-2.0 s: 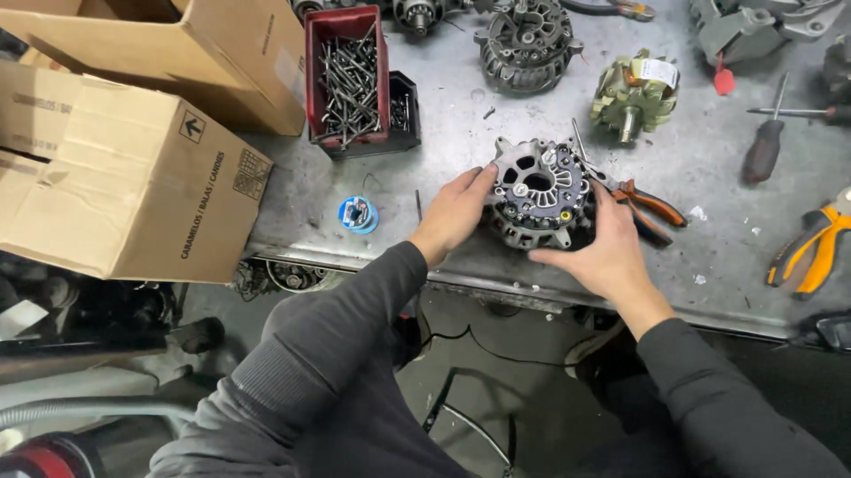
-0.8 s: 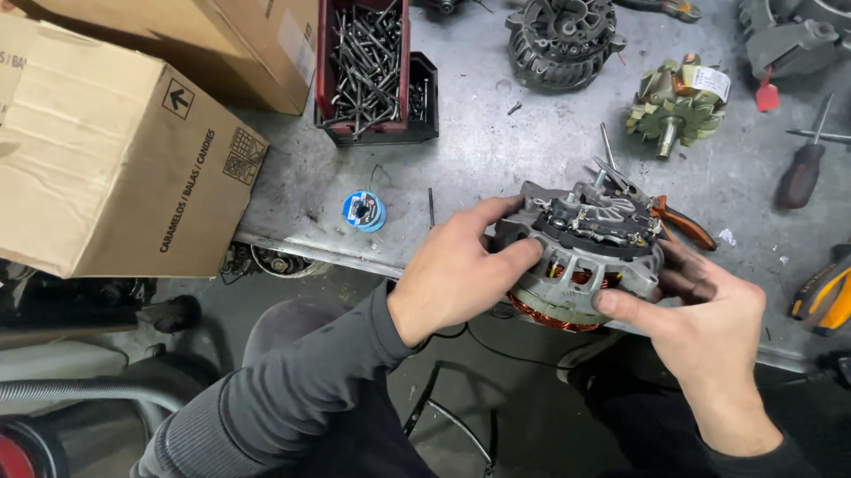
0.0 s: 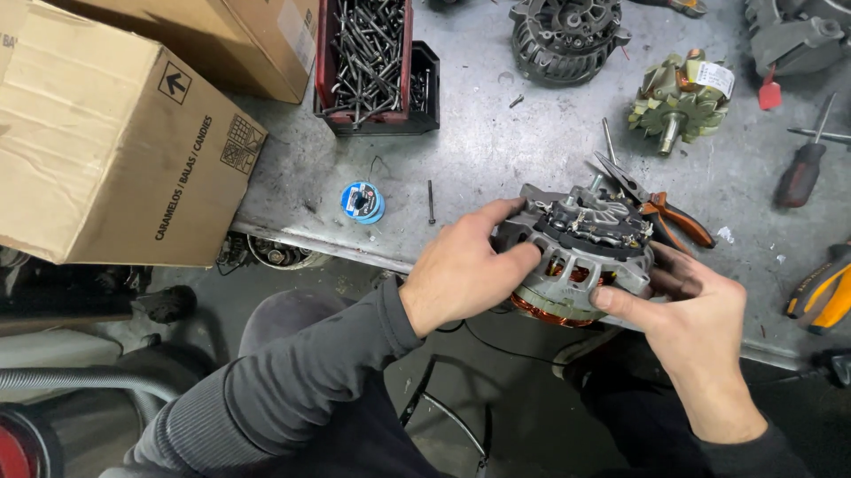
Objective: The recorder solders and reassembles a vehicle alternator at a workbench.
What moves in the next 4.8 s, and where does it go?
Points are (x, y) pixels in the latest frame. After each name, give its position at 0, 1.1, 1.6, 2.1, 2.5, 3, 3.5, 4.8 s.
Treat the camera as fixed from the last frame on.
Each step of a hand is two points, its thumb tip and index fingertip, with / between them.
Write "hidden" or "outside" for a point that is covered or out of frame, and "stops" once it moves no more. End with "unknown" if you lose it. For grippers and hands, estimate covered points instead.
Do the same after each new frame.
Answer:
alternator housing with copper stator: (577, 252) (598, 220) (586, 226) (614, 328) (617, 338) (610, 337) (616, 341) (589, 322)
left hand: (530, 249)/(520, 206) (542, 181)/(555, 204) (512, 206)/(528, 143) (559, 386)/(602, 269) (572, 398)/(619, 271) (561, 373)/(596, 264) (568, 397)/(609, 273) (594, 334)/(600, 234)
right hand: (602, 293)/(638, 238) (619, 265)/(662, 224) (733, 294)/(736, 217) (701, 412)/(655, 220) (626, 387)/(667, 266) (606, 399)/(674, 279) (622, 403)/(680, 284) (676, 359)/(643, 243)

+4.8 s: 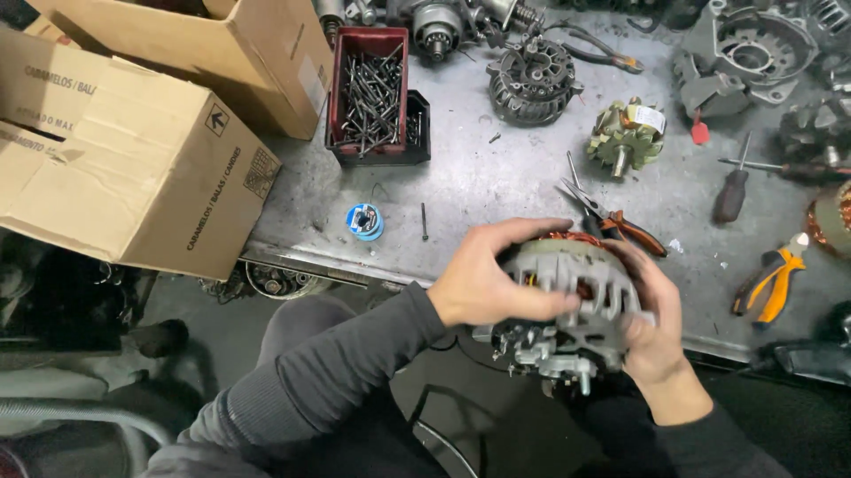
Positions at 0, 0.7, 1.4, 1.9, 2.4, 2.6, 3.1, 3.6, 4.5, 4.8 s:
alternator housing with copper stator: (564, 305) (597, 274) (524, 245) stops
left hand: (565, 307)/(567, 231) (552, 250)/(550, 219) (476, 211)/(482, 240) (457, 184)/(449, 174) (273, 389)/(287, 387) (262, 439)/(279, 441) (315, 373)/(327, 373) (386, 299)/(384, 307) (387, 280)/(384, 283) (503, 291)/(517, 306)
right hand: (632, 325)/(605, 244) (699, 250)/(614, 227) (576, 229)/(569, 254) (657, 255)/(641, 275) (591, 416)/(577, 395) (431, 378)/(441, 370) (418, 314)/(417, 325) (410, 330)/(408, 341) (461, 378)/(474, 375) (587, 372)/(603, 348)

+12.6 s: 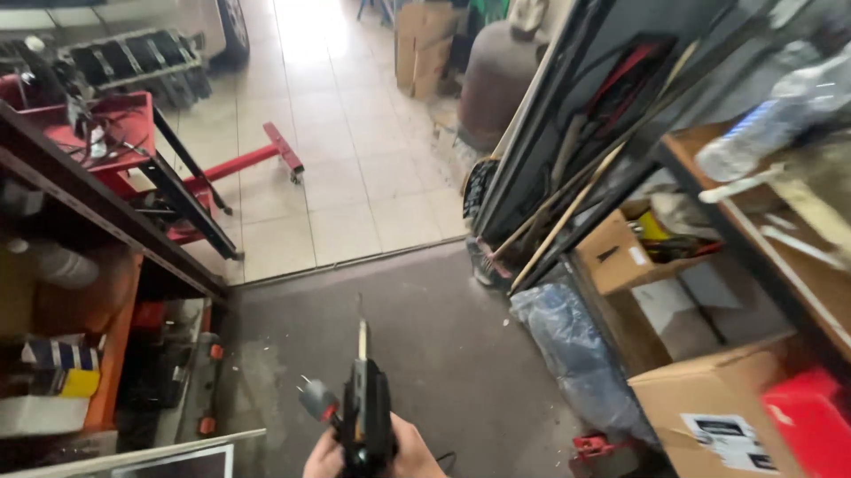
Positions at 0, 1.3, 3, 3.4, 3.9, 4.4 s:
black soldering gun: (366, 414) outside outside outside outside outside
left hand: (343, 467)/(355, 432) outside outside outside unknown
right hand: (370, 441)/(363, 419) (311, 69)/(303, 72) outside/(45, 4) outside (40, 55)/(15, 74) (33, 59)/(33, 72)

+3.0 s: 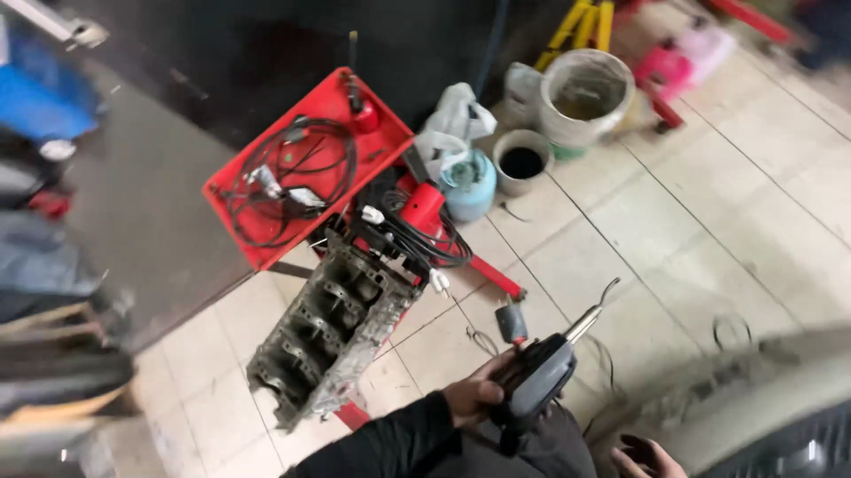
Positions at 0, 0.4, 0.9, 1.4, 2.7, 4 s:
black soldering gun: (536, 378) (451, 338) (424, 376) (403, 406) (390, 378) (424, 342)
coiled black extension cord with white plugs: (419, 239) (419, 239) (402, 238) (414, 239) (422, 211) (399, 226)
left hand: (493, 403)/(534, 361) (401, 354)/(439, 316) unknown
right hand: (601, 463)/(609, 441) (514, 280)/(514, 262) (410, 275)/(423, 237) (426, 270)/(429, 260) (434, 249)/(448, 249) (455, 263)/(456, 250)

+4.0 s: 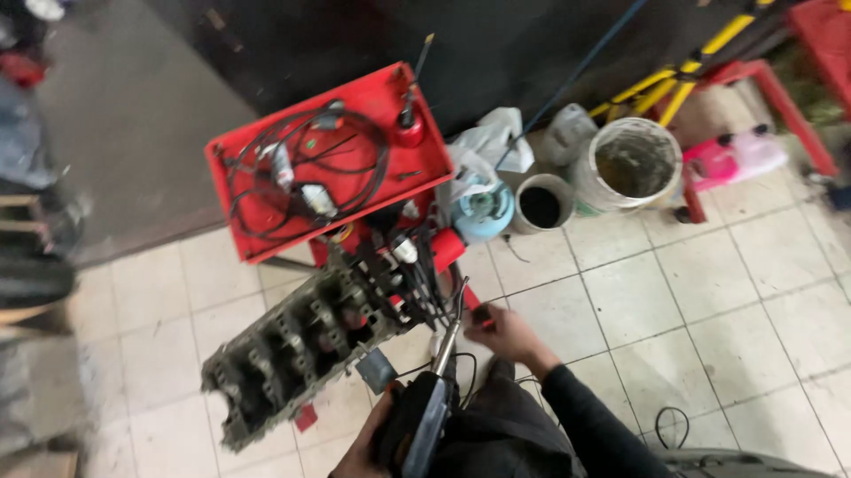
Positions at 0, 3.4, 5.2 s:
black soldering gun: (418, 422) outside hidden
left hand: (402, 469)/(399, 390) outside unknown
right hand: (470, 335)/(473, 317) outside outside

